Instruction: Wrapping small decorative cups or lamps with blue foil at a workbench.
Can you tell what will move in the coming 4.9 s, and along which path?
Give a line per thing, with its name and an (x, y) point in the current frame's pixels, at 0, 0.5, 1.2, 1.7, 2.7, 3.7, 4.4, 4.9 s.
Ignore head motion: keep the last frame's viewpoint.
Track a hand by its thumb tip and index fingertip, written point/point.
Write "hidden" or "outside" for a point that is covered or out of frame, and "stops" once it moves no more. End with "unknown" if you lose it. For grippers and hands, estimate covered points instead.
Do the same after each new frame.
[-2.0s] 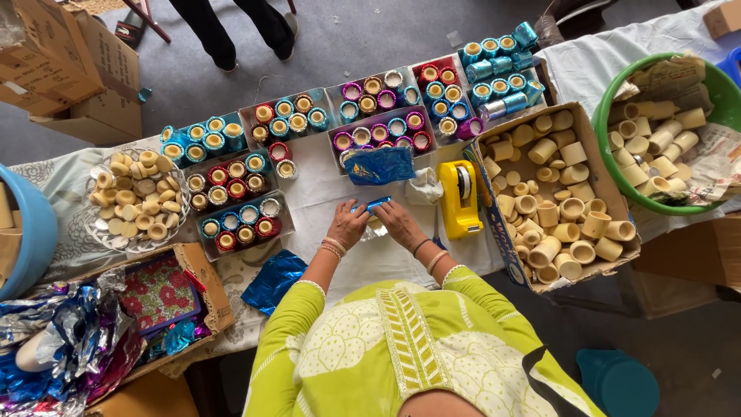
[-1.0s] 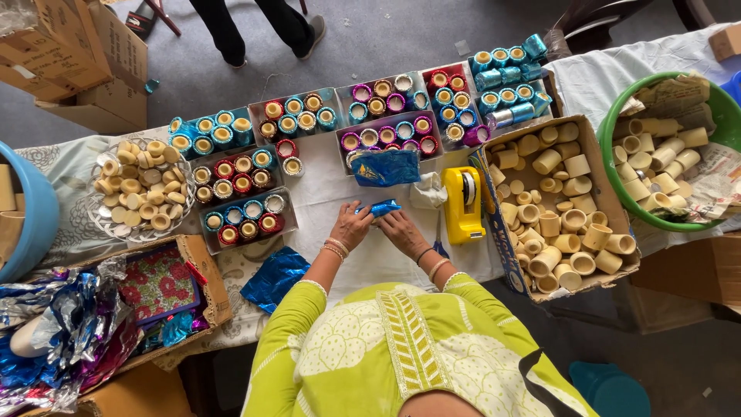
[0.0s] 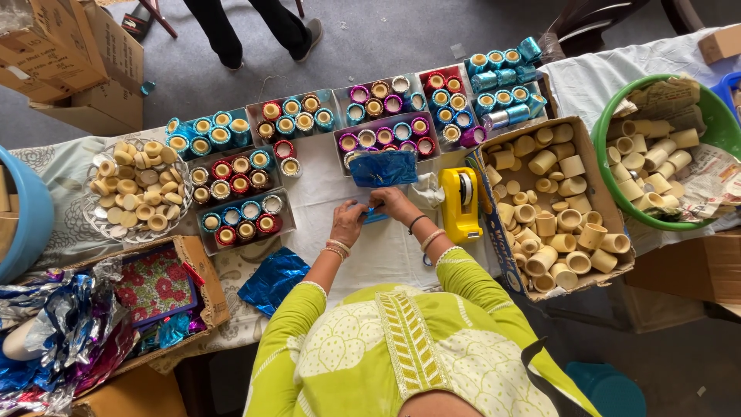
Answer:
small wooden cup in blue foil: (373, 212) (374, 212) (381, 209) stops
left hand: (364, 216)/(367, 209) (369, 219)/(371, 214) (369, 220)/(375, 218) stops
right hand: (375, 211)/(373, 202) (373, 211)/(372, 202) (378, 209)/(376, 194) (381, 214)/(379, 199) (481, 220)/(487, 219) (482, 225)/(483, 222) (476, 238)/(479, 239) (450, 257)/(451, 255)

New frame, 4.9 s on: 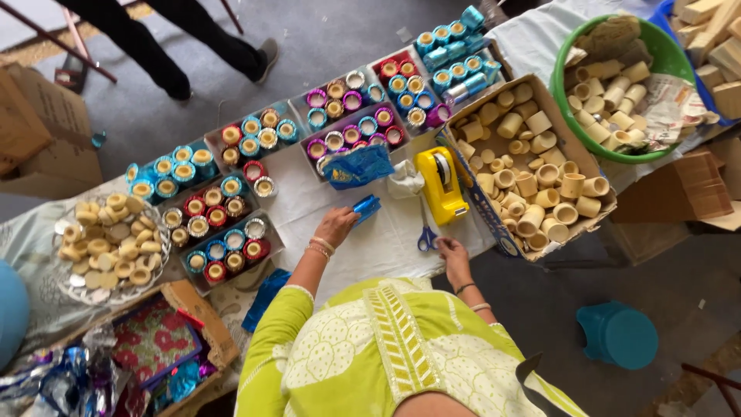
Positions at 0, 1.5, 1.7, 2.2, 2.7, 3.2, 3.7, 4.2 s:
left hand: (355, 221)/(358, 217) (355, 224)/(357, 220) (354, 222)/(356, 217) (347, 220)/(342, 209) (351, 217)/(345, 210) stops
right hand: (438, 240)/(438, 237) (368, 200)/(373, 195) (360, 205)/(366, 196) (359, 204)/(367, 194) (359, 203)/(368, 193) (451, 187)/(451, 189) (460, 197)/(464, 197) (465, 204)/(471, 203)

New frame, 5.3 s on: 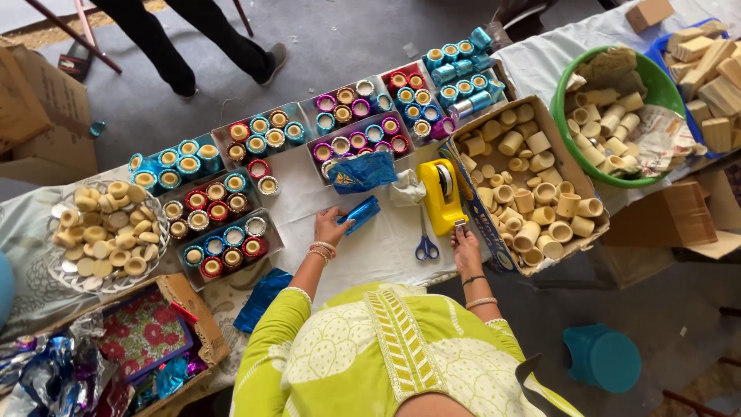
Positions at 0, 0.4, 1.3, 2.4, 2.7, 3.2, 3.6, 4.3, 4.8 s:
left hand: (353, 223)/(347, 213) (354, 222)/(346, 213) (353, 223)/(345, 212) (355, 226)/(346, 207) (360, 230)/(351, 208) (358, 227)/(355, 214) (358, 225)/(353, 216) (355, 227)/(360, 219) (360, 227)/(353, 220)
right hand: (460, 225)/(455, 225) (400, 240)/(401, 238) (354, 216)/(362, 204) (366, 220)/(367, 212) (365, 229)/(369, 205) (367, 227)/(367, 211) stops

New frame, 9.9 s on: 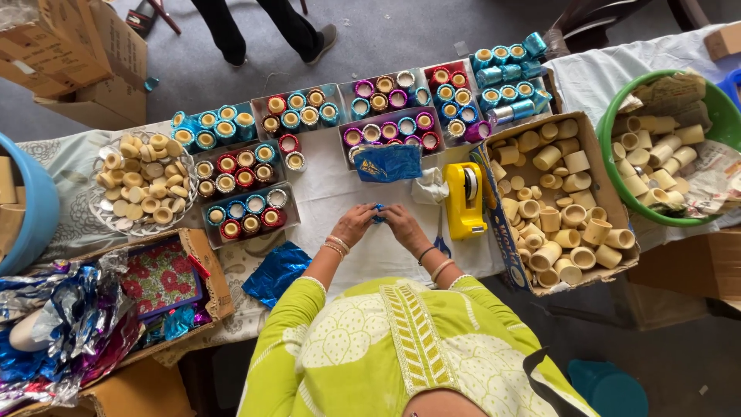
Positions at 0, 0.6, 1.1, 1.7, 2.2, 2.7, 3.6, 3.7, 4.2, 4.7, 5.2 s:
right hand: (388, 221)/(378, 210) (382, 210)/(380, 202) (383, 212)/(380, 201) (390, 208)/(388, 202) (388, 205)/(386, 201) (388, 204)/(390, 202) (392, 209)/(389, 205) (392, 208)/(388, 203) (392, 217)/(384, 207) (390, 224)/(385, 207) (410, 216)/(414, 201)

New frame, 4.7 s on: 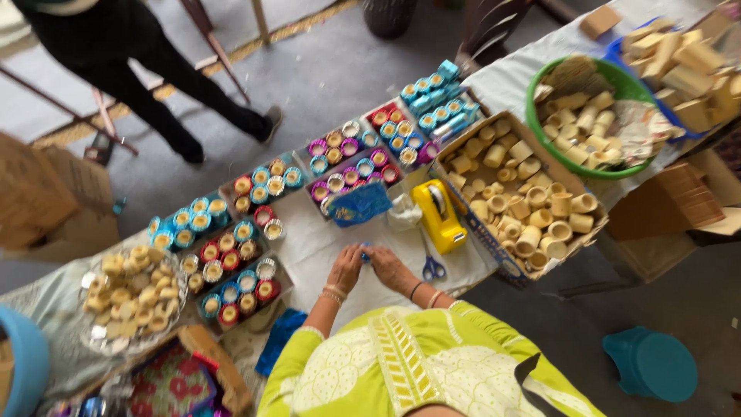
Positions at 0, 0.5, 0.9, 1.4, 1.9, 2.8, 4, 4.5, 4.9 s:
right hand: (374, 261)/(363, 247) (390, 248)/(389, 233) (461, 228)/(461, 221) (455, 225)/(458, 225) (462, 232)/(469, 230) (460, 241)/(457, 241) (361, 249)/(363, 237) (362, 247)/(374, 235) (380, 233)/(379, 242)

